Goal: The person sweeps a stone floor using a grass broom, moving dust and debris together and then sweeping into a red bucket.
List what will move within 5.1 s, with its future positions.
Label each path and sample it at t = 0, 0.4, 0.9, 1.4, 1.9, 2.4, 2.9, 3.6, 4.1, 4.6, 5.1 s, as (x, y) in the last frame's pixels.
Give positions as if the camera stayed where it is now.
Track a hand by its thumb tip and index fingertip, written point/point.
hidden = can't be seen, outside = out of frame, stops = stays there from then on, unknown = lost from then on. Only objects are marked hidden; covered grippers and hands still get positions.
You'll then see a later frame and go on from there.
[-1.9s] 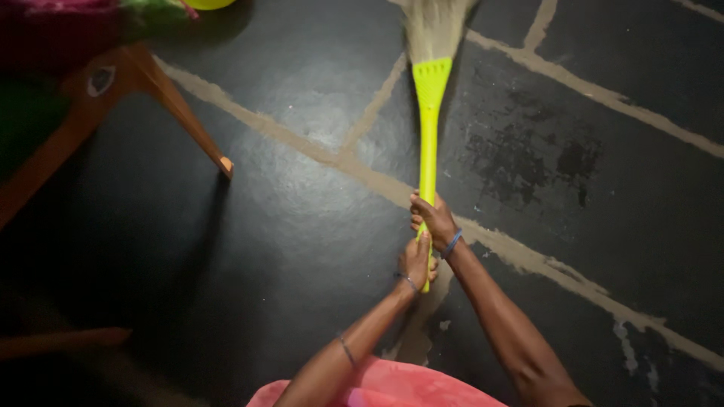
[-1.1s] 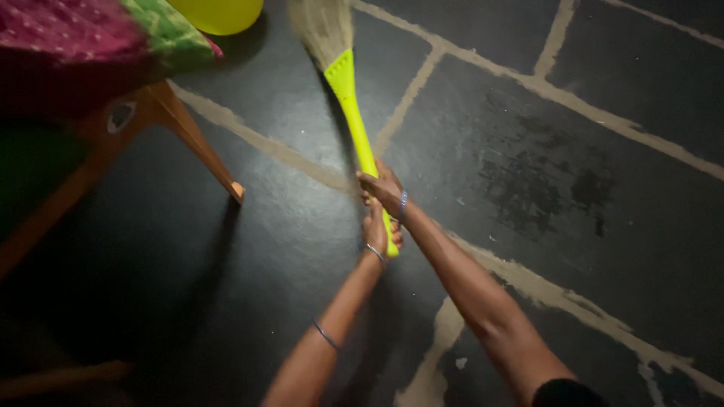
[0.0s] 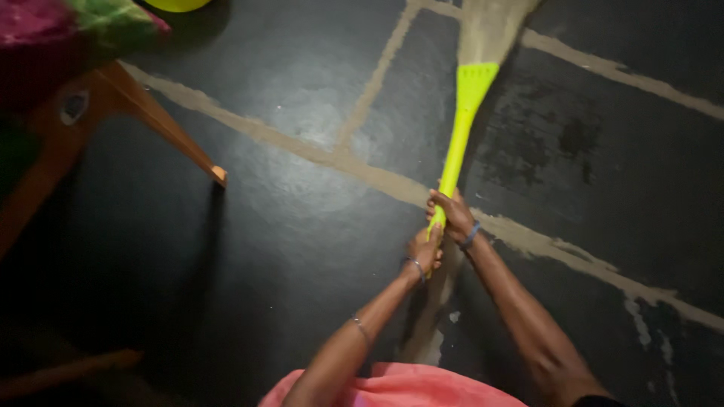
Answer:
grass broom with neon yellow handle: (472, 93) (371, 92) (435, 109) (353, 98) (401, 109) (379, 95) (383, 105) (356, 73) (386, 99) (454, 22) (321, 48)
left hand: (435, 226)/(439, 240) (413, 233)/(424, 244) (450, 262)/(456, 273) (421, 256)/(433, 265) (446, 252)/(453, 263) (450, 258)/(458, 265) (435, 242)/(444, 256) (408, 244)/(419, 249) (420, 237)/(429, 249) (437, 172)/(444, 196) (368, 154)/(387, 171)
right hand: (430, 194)/(436, 182) (393, 207)/(399, 198) (434, 230)/(441, 223) (394, 231)/(399, 213) (421, 227)/(427, 220) (420, 232)/(425, 218) (410, 219)/(416, 212) (384, 211)/(391, 190) (405, 211)/(409, 208) (425, 139)/(433, 136) (359, 130)/(359, 129)

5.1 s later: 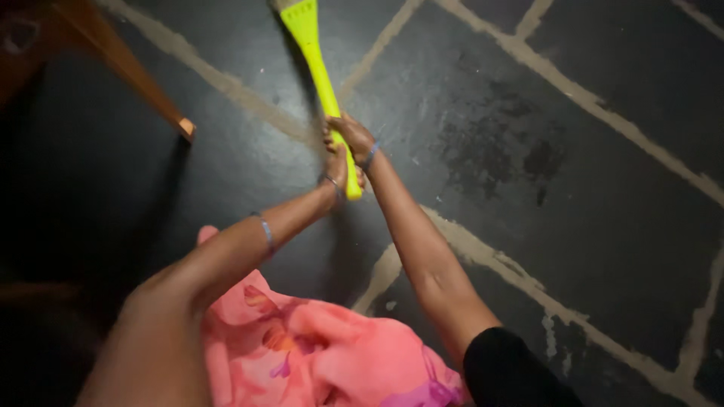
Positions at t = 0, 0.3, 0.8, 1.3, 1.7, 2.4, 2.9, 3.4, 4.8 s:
grass broom with neon yellow handle: (304, 28) (359, 37) (457, 26) outside outside outside outside outside outside
left hand: (336, 142)/(352, 162) (379, 167)/(389, 186) (450, 120)/(455, 147) (351, 57)/(369, 85) (341, 57)/(353, 93) (363, 95)/(381, 117) (349, 33)/(360, 60) (356, 14)/(368, 40) (352, 107)/(358, 124)
right hand: (328, 119)/(329, 118) (374, 139)/(375, 142) (436, 102)/(441, 107) (340, 37)/(348, 36) (338, 39)/(347, 42) (345, 56)/(353, 45) (350, 12)/(360, 7) outside (334, 65)/(339, 65)

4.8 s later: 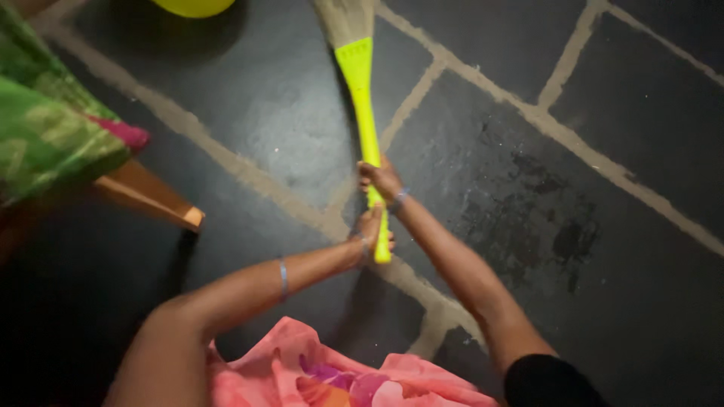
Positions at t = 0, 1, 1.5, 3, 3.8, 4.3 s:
grass broom with neon yellow handle: (356, 69) (346, 88) (413, 46) (415, 37) (465, 92) (414, 95)
left hand: (376, 203)/(381, 218) (418, 217)/(421, 230) (417, 187)/(418, 199) (381, 184)/(387, 198) (427, 206)/(429, 223) (407, 243)/(415, 258)
right hand: (359, 166)/(364, 165) (378, 188)/(383, 175) (398, 142)/(407, 135) (387, 127)/(388, 117) (430, 155)/(434, 157) (398, 184)/(407, 180)

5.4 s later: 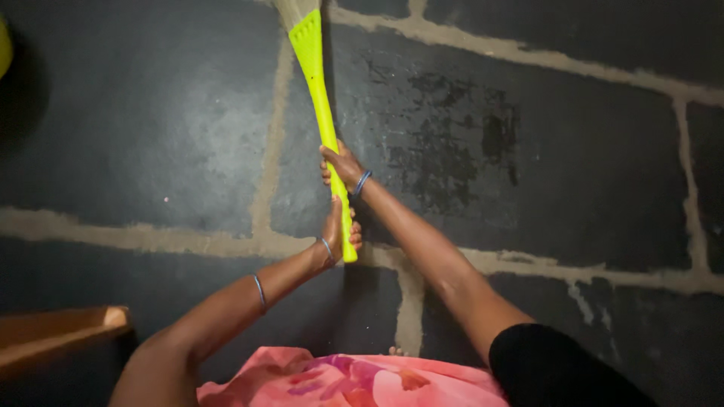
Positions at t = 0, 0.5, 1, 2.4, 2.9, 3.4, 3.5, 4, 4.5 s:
grass broom with neon yellow handle: (309, 47) (444, 71) (599, 123) (613, 176) (635, 140) (633, 220) (629, 204) (682, 269) (652, 339)
left hand: (332, 196)/(351, 214) (409, 209)/(419, 234) (459, 223)/(452, 239) (478, 219)/(462, 230) (499, 211)/(480, 217) (505, 230)/(488, 242) (502, 221)/(487, 235) (501, 269)/(485, 283) (504, 315)/(488, 330)
right hand: (318, 149)/(323, 146) (413, 164)/(419, 163) (488, 185)/(530, 183) (507, 190)/(541, 199) (523, 173)/(552, 183) (528, 219)/(565, 238) (522, 211)/(560, 225) (540, 258)/(580, 280) (545, 309)/(580, 334)

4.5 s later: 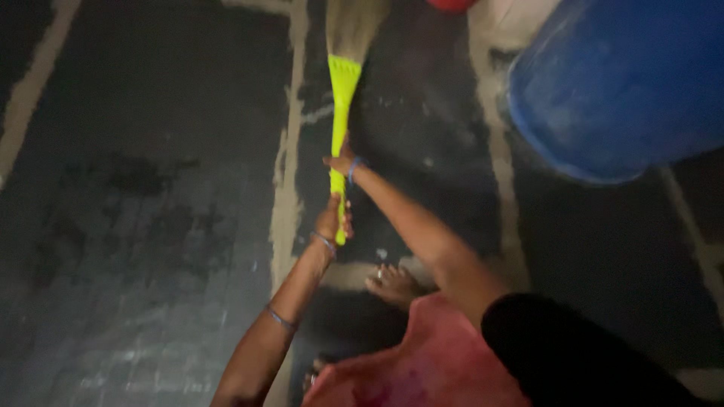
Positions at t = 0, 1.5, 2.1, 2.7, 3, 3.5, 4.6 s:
grass broom with neon yellow handle: (344, 83) (257, 154) (343, 248) (193, 186) (252, 148) (172, 186) (224, 185)
left hand: (333, 197)/(347, 209) (234, 329)/(254, 344) outside outside (234, 306)/(246, 318) (238, 341)/(253, 350) (243, 361)/(245, 378)
right hand: (327, 154)/(346, 127) (228, 261)/(262, 228) (250, 309)/(244, 318) (149, 305)/(154, 307) (232, 234)/(261, 212) (198, 288)/(211, 242) (212, 299)/(239, 253)

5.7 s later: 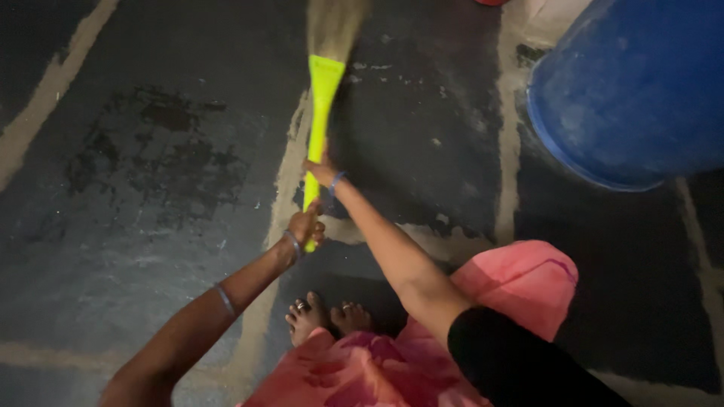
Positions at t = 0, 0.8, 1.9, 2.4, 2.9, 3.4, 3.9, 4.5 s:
grass broom with neon yellow handle: (325, 81) (321, 109) (214, 113) outside (330, 36) (243, 30) outside (352, 11)
left hand: (313, 201)/(319, 214) (280, 240)/(287, 257) (206, 260)/(215, 275) (246, 147)/(255, 164) (306, 145)/(311, 160) (248, 155)/(270, 172) (292, 106)/(304, 118) (332, 119)/(341, 125)
right hand: (298, 156)/(327, 128) (277, 191)/(311, 167) (199, 206)/(227, 178) (237, 104)/(255, 78) (306, 105)/(326, 91) (234, 123)/(255, 97) (287, 64)/(309, 55) (327, 95)/(348, 69)

